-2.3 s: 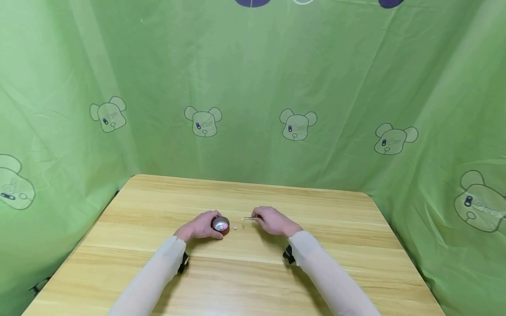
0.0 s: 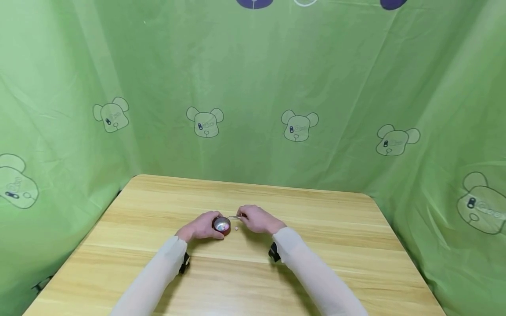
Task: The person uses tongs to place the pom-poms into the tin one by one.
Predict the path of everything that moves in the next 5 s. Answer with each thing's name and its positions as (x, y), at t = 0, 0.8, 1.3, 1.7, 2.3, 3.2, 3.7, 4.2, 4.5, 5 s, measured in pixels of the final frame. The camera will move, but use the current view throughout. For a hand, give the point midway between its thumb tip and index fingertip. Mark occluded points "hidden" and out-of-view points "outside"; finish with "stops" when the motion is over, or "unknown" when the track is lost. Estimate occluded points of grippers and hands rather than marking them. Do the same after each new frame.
small metal tongs: (236, 218) (248, 222) (246, 225) (245, 225) (245, 226) (252, 224) (257, 220) (254, 217) (252, 215) (244, 214)
small pink pom-pom: (236, 228) (236, 228) (236, 228) (236, 228) (237, 227) (244, 226) (248, 222) (245, 218) (242, 217) (236, 215)
right hand: (251, 217) (261, 223) (259, 224) (258, 225) (258, 225) (266, 224) (269, 220) (268, 216) (265, 215) (258, 214)

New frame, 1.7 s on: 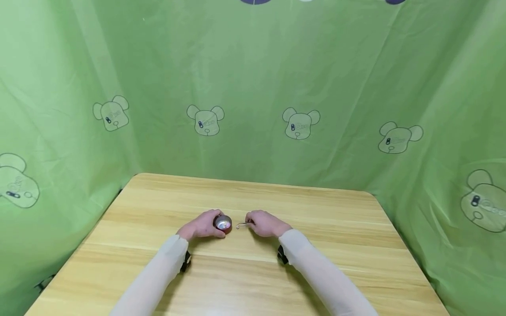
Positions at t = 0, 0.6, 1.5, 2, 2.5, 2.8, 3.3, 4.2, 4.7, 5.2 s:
small metal tongs: (247, 224) (247, 224) (254, 222) (258, 219) (255, 215) (253, 214) (246, 213) (234, 215) stops
small pink pom-pom: (238, 226) (238, 226) (245, 225) (249, 220) (247, 216) (244, 216) (237, 214) (225, 216) (224, 219) hidden
right hand: (259, 224) (259, 224) (267, 222) (271, 218) (269, 215) (266, 214) (259, 213) (249, 213) stops

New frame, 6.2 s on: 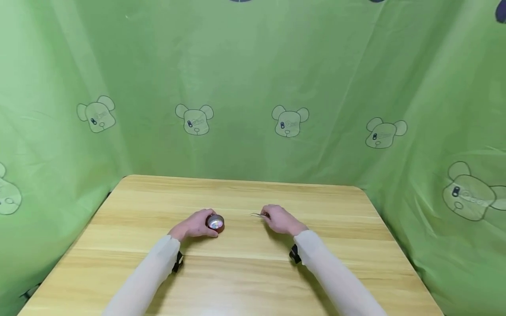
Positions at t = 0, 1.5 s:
small metal tongs: (260, 215) (278, 225)
right hand: (274, 216) (293, 227)

